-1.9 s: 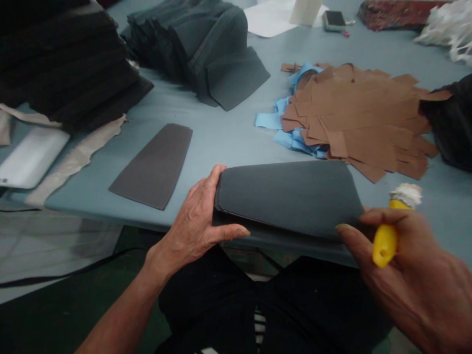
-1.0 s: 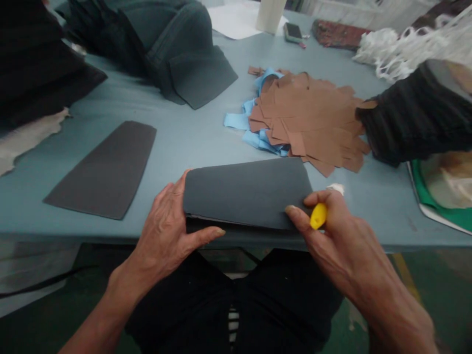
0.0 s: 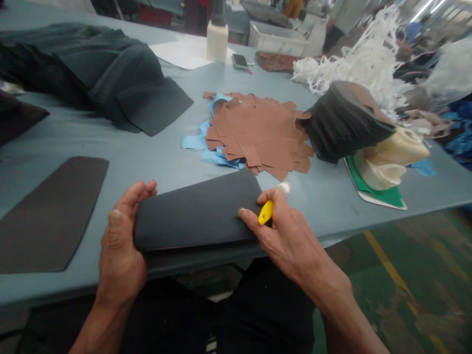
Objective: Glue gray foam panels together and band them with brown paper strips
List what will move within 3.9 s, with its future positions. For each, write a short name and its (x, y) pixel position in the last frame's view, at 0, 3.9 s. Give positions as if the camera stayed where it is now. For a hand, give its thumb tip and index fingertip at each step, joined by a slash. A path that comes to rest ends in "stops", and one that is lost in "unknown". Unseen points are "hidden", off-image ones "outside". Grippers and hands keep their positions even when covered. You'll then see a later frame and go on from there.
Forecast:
yellow-handled glue brush: (270, 206) (288, 227)
stack of dark gray tapered panels: (201, 212) (226, 209)
left hand: (116, 214)/(145, 186) (130, 197)/(147, 180)
right hand: (243, 209)/(259, 206) (282, 226)/(270, 239)

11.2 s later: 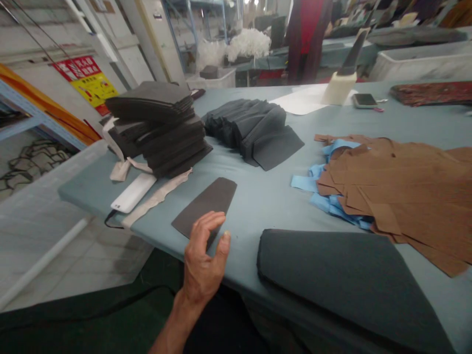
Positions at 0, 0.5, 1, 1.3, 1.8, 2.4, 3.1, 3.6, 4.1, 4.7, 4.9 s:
yellow-handled glue brush: hidden hidden (286, 170) (264, 161) (256, 160) (255, 158) (251, 157) (251, 160) (251, 158) (254, 156) (260, 158)
single gray foam panel: (207, 204) (212, 211) (221, 208) stops
left hand: (227, 233)/(225, 220) (207, 222)/(205, 212) (222, 222)/(221, 208) (220, 222)/(223, 210) (221, 225)/(224, 211) (221, 224)/(224, 211) stops

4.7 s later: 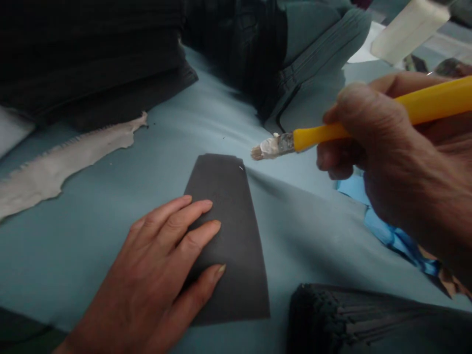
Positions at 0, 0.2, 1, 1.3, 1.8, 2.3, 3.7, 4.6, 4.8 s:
yellow-handled glue brush: (372, 120) (417, 136) (338, 123) (344, 118) (377, 123) (354, 120) hidden hidden hidden
single gray foam panel: (223, 239) (222, 239) (222, 239) (222, 239) (222, 239) (222, 239) hidden outside outside
right hand: (317, 90)/(331, 139) (336, 106)/(343, 155) (283, 99)/(297, 136) (291, 99)/(303, 134) (313, 90)/(323, 134) (301, 95)/(309, 133) unknown

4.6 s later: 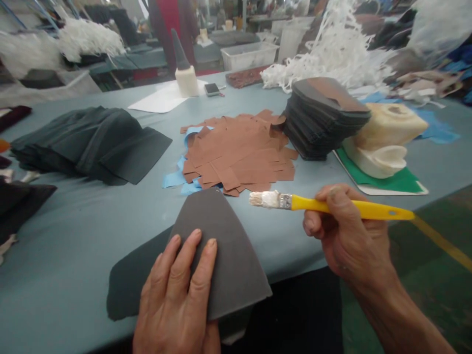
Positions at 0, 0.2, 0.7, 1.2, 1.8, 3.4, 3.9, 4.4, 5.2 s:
yellow-handled glue brush: (332, 206) (327, 206) (326, 206) (292, 173) (258, 158) (250, 156) (248, 157) (246, 156) (266, 169)
single gray foam panel: (215, 256) (220, 256) (219, 255) (226, 255) (223, 249) hidden hidden (221, 242) (224, 249)
left hand: (190, 299)/(211, 247) (196, 303)/(219, 250) (231, 307)/(223, 256) (219, 273)/(223, 246) (217, 257)/(220, 235) unknown
right hand: (328, 185)/(314, 204) (323, 186)/(310, 204) (319, 186)/(308, 205) (279, 155)/(277, 177) (243, 139)/(252, 162) (232, 142)/(243, 163) (231, 142)/(243, 163) (228, 140)/(243, 162) (247, 154)/(257, 176)

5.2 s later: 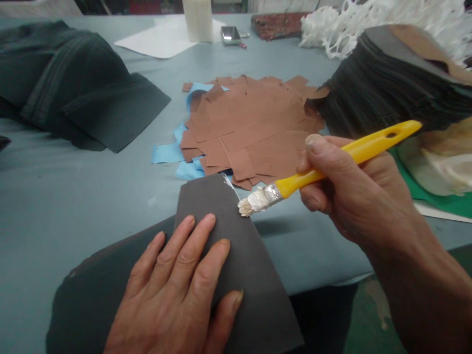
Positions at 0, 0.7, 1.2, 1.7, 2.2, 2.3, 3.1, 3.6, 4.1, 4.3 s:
yellow-handled glue brush: (330, 166) (397, 220) (380, 227) (333, 208) (309, 184) (304, 179) (291, 148) (376, 242) (346, 229) (348, 236)
right hand: (299, 132)/(302, 174) (356, 181)/(340, 228) (387, 180)/(357, 216) (342, 171)/(315, 200) (314, 146)/(296, 181) (307, 142)/(293, 177) (298, 103)/(284, 143) (403, 211)/(363, 229) (367, 198)/(329, 216) (365, 204)/(333, 223)

